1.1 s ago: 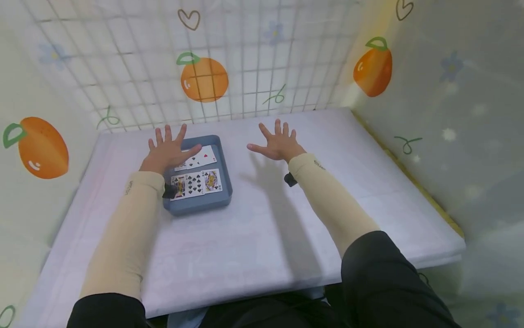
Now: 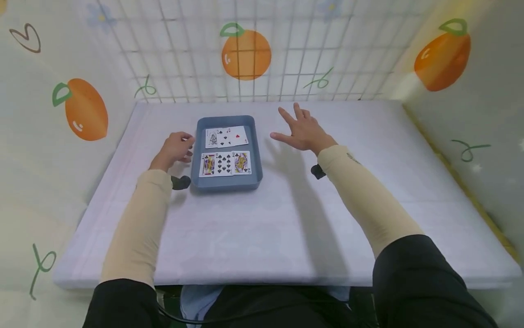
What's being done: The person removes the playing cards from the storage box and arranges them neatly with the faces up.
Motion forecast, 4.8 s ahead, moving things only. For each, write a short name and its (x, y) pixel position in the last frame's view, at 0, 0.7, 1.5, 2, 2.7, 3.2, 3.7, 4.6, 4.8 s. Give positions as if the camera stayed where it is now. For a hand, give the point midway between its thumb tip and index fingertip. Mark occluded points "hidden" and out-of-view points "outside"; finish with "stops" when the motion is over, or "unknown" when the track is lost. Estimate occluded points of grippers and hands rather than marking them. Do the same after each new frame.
right hand: (291, 124) (260, 128) (246, 139) (245, 139) (244, 137) (246, 138) (246, 139) (249, 136) (252, 133)

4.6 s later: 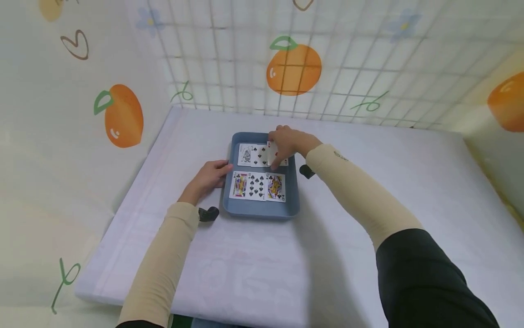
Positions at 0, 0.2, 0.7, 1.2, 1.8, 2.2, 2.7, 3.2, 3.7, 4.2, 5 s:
ace of hearts card: (277, 154) (282, 151) (302, 149) (312, 154) (309, 159) (308, 161) (307, 163) stops
right hand: (287, 155) (292, 153) (312, 151) (322, 157) (319, 161) (318, 164) (315, 166) (314, 166) (316, 161) (318, 152) (302, 148)

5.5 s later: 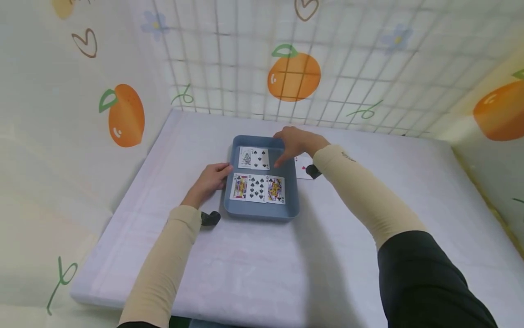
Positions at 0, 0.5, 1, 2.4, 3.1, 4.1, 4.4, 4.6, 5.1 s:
five of spades card: (260, 159) (260, 159) (260, 159) (258, 157) (261, 157) (275, 153) (284, 152) (292, 152) (307, 154)
right hand: (290, 153) (283, 154) (276, 157) (268, 157) (271, 157) (286, 153) (294, 153) (302, 154) (316, 157)

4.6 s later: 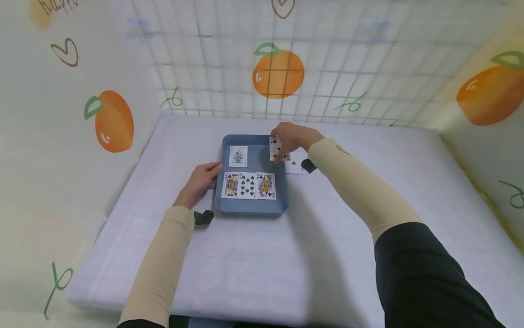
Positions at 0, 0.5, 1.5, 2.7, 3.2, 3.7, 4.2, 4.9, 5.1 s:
five of spades card: (279, 149) (294, 150) (314, 156) (321, 165) stops
right hand: (290, 150) (303, 152) (324, 159) (333, 166) (333, 166) (332, 161) (317, 151) (295, 146) (289, 146)

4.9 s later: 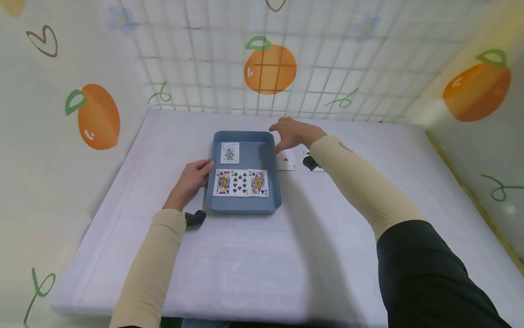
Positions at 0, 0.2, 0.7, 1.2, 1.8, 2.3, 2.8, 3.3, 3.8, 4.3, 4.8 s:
joker card: (230, 153) (230, 153) (230, 153) (230, 153) (229, 153) (229, 152) (230, 153) (240, 149) (256, 145) (274, 143) (295, 144)
right hand: (288, 142) (281, 142) (264, 144) (248, 148) (239, 152) (238, 152) (241, 154) (251, 151) (267, 148) (285, 148) (304, 148)

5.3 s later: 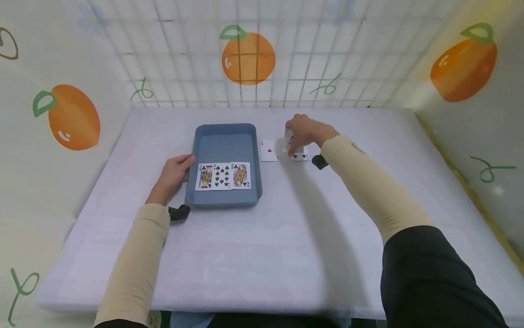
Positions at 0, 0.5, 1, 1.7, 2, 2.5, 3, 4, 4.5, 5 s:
joker card: (293, 141) (308, 145) (315, 148) (322, 149) (325, 150) (328, 149) (327, 150) (327, 150) hidden hidden
right hand: (303, 144) (319, 147) (327, 150) (331, 150) (334, 150) (336, 148) (333, 143) (305, 135) (285, 142) (267, 153)

